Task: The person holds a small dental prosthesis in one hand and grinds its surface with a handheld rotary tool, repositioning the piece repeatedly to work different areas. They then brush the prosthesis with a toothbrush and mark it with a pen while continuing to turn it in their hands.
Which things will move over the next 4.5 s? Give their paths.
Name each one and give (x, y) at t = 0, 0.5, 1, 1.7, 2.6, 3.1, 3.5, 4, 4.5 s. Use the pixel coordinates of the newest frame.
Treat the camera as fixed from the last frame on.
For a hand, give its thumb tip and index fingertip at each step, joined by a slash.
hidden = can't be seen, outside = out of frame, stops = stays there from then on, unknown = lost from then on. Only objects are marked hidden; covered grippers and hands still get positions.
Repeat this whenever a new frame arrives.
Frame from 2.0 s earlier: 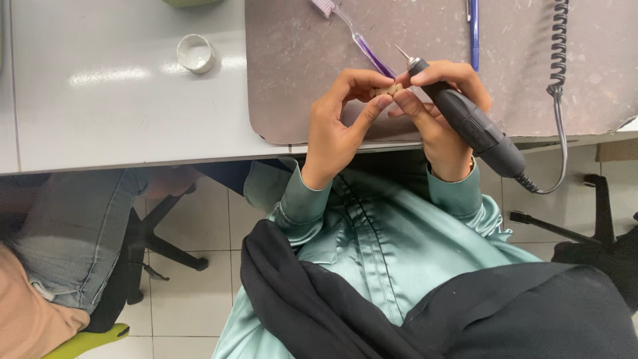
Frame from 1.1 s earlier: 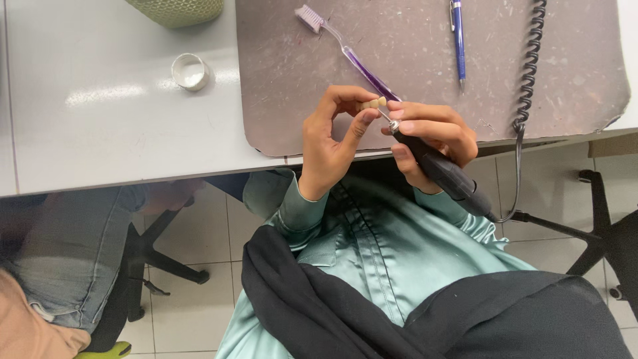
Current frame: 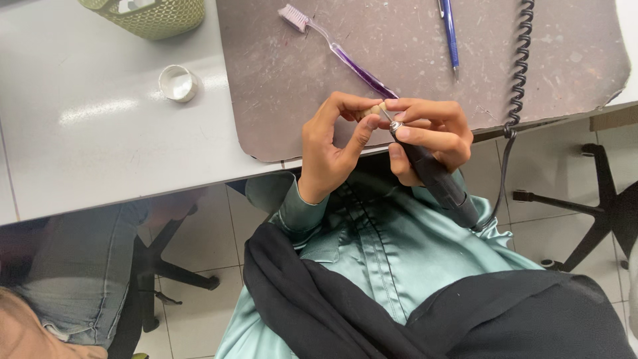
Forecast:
small beige dental prosthesis: (376, 110) (376, 111) (366, 103) (369, 106) (365, 113) (366, 118) (366, 120) (368, 118) (366, 114)
left hand: (375, 116)/(371, 101) (375, 118)/(372, 103) (367, 111)/(358, 96) (369, 116)/(357, 100) (366, 122)/(357, 111) (371, 129)/(355, 120) (369, 131)/(355, 123) (369, 129)/(358, 119) (365, 124)/(354, 111)
right hand: (392, 137)/(407, 128) (387, 139)/(401, 131) (389, 151)/(406, 131) (415, 174)/(407, 123) (395, 164)/(403, 122) (395, 151)/(404, 123) (389, 156)/(398, 126) (386, 153)/(399, 126) (393, 163)/(401, 127)

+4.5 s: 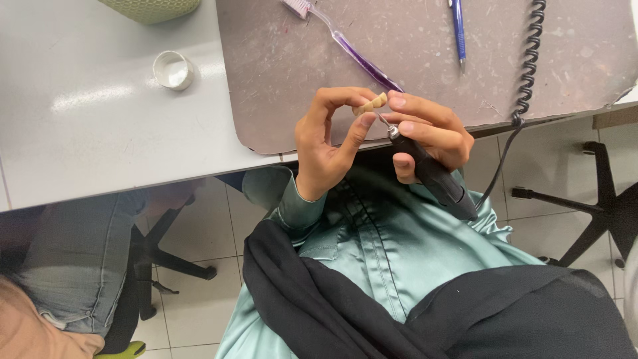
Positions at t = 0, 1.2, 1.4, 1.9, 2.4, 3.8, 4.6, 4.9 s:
small beige dental prosthesis: (371, 104) (368, 109) (361, 107) (367, 109) (369, 113) (354, 112) (356, 105) (363, 114)
black corded rotary tool: (435, 177) (426, 181) (428, 186) (426, 187) (431, 188) (428, 191) (476, 99) (426, 91)
left hand: (369, 115)/(358, 101) (372, 122)/(357, 112) (365, 122)/(351, 110) (367, 119)/(359, 101) (370, 121)/(365, 104) (354, 121)/(360, 109) (359, 121)/(345, 111) (372, 126)/(351, 123)
right hand: (398, 156)/(407, 118) (382, 150)/(398, 122) (389, 155)/(399, 127) (400, 171)/(412, 133) (394, 178)/(405, 135) (390, 184)/(400, 135) (420, 117)/(431, 95) (405, 116)/(396, 74)

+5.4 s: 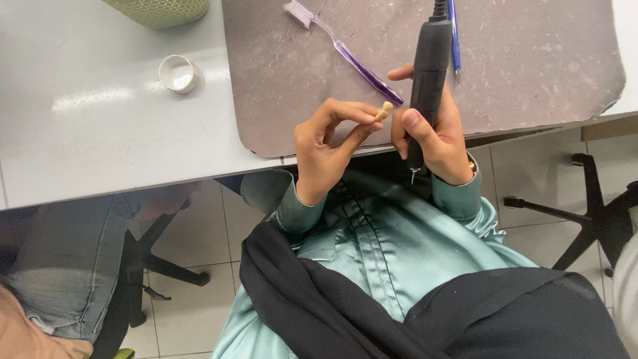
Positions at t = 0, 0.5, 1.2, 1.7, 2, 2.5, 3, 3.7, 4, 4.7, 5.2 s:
small beige dental prosthesis: (383, 112) (367, 95) (348, 93) (338, 93) (338, 100) (367, 110) (389, 116) (353, 124) (354, 112) (357, 116) (368, 103)
black corded rotary tool: (428, 90) (437, 73) (421, 20) stops
purple toothbrush: (340, 47) (340, 47) (340, 47) (363, 32) (393, 62) (448, 90) (429, 108) (440, 92) (439, 83) (426, 84) (440, 93)
left hand: (371, 124)/(367, 115) (363, 113)/(354, 80) (343, 106)/(344, 90) (334, 107)/(328, 91) (335, 110)/(332, 93) (370, 121)/(361, 104) (378, 130)/(381, 108) (360, 128)/(351, 109) (354, 123)/(343, 107) (357, 126)/(344, 112) (362, 121)/(351, 108)
right hand: (409, 111)/(400, 72) (415, 107)/(427, 45) (368, 81)/(364, 47) (382, 63)/(376, 40) (415, 77)/(393, 63) (452, 85)/(449, 88) (414, 122)/(412, 97) (431, 98)/(427, 76) (438, 89)/(428, 75) (416, 94)/(418, 74) (436, 96)/(431, 87)

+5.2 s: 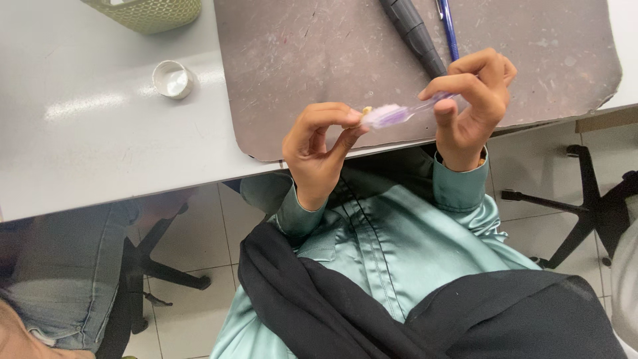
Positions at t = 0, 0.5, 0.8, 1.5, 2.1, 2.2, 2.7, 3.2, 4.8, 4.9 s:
small beige dental prosthesis: (365, 112) (366, 116) (360, 116) (367, 124) (360, 132) (363, 133) (358, 143) (354, 152) (359, 105) (360, 107)
purple toothbrush: (435, 101) (539, 125) (475, 224) (476, 177) (429, 118) (426, 119) (426, 110) (435, 107) (388, 43) (388, 43)
left hand: (359, 129)/(348, 118) (369, 126)/(357, 116) (361, 125)/(350, 113) (356, 125)/(356, 117) (366, 139)/(357, 118) (369, 142)/(355, 121) (365, 137)/(348, 127) (361, 158)/(337, 151) outside outside
right hand: (432, 105)/(426, 94) (562, 131)/(525, 106) (527, 216)/(462, 178) (509, 158)/(457, 160) (451, 89)/(440, 114) (446, 91)/(437, 117) (437, 76)/(437, 109) (456, 77)/(441, 102) (368, 113)/(372, 99) (369, 116)/(373, 99)

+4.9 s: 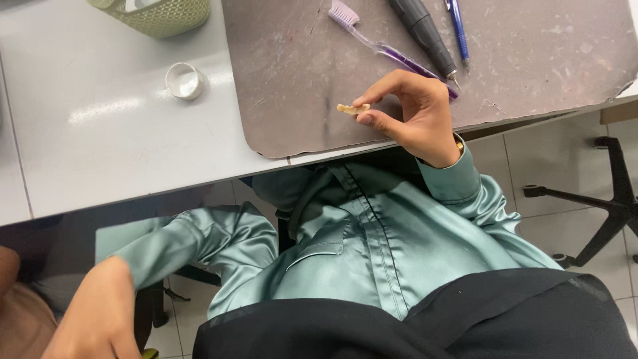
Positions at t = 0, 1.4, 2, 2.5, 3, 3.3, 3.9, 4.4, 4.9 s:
blue pen: (459, 27) (470, 20) (448, 127) (415, 147) (413, 152) (404, 148) (405, 140) (401, 151) (398, 148)
left hand: outside (360, 114)/(348, 103) (359, 113)/(345, 101) (367, 132)/(346, 116) (363, 133)/(343, 120) (363, 127)/(343, 117) (347, 110)/(344, 103) (344, 113)/(341, 107) (351, 112)/(343, 109)
right hand: (363, 118)/(366, 101) (458, 44)/(477, 8) (432, 111)/(455, 100) (388, 133)/(412, 114) (378, 140)/(398, 126) (369, 134)/(387, 122) (374, 126)/(391, 110) (362, 131)/(381, 122) (358, 130)/(377, 120)

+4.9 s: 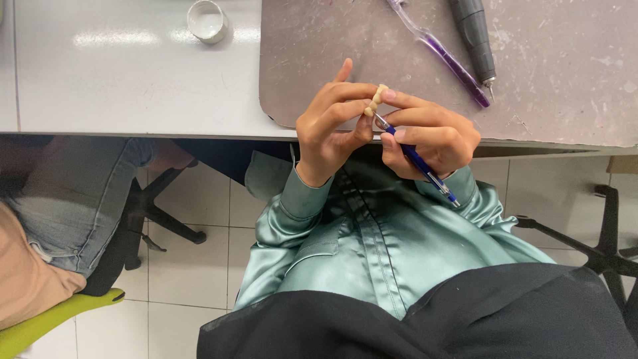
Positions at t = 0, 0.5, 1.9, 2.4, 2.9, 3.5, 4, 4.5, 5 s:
small beige dental prosthesis: (375, 101) (372, 101) (379, 101) (371, 103) (376, 109) (361, 106) (358, 96) (352, 108) (332, 133)
purple toothbrush: (428, 38) (428, 38) (428, 38) (428, 38) (428, 38) (428, 38) (428, 61) (401, 127) (359, 140)
blue pen: (418, 161) (416, 161) (422, 167) (440, 165) (430, 151) (440, 157) (460, 120) (462, 175) (428, 170)
left hand: (376, 110)/(369, 105) (372, 111)/(365, 106) (380, 119)/(370, 111) (362, 111)/(361, 111) (372, 110)/(370, 102) (364, 113)/(361, 100) (355, 110)/(361, 99) (343, 124)/(347, 113) (327, 149)/(329, 135)
right hand: (380, 132)/(404, 126) (378, 128)/(403, 124) (388, 157)/(377, 133) (413, 157)/(400, 138) (384, 109)/(407, 114) (389, 109)/(418, 114) (437, 78)/(454, 87) (422, 130)/(446, 144) (385, 143)/(408, 146)

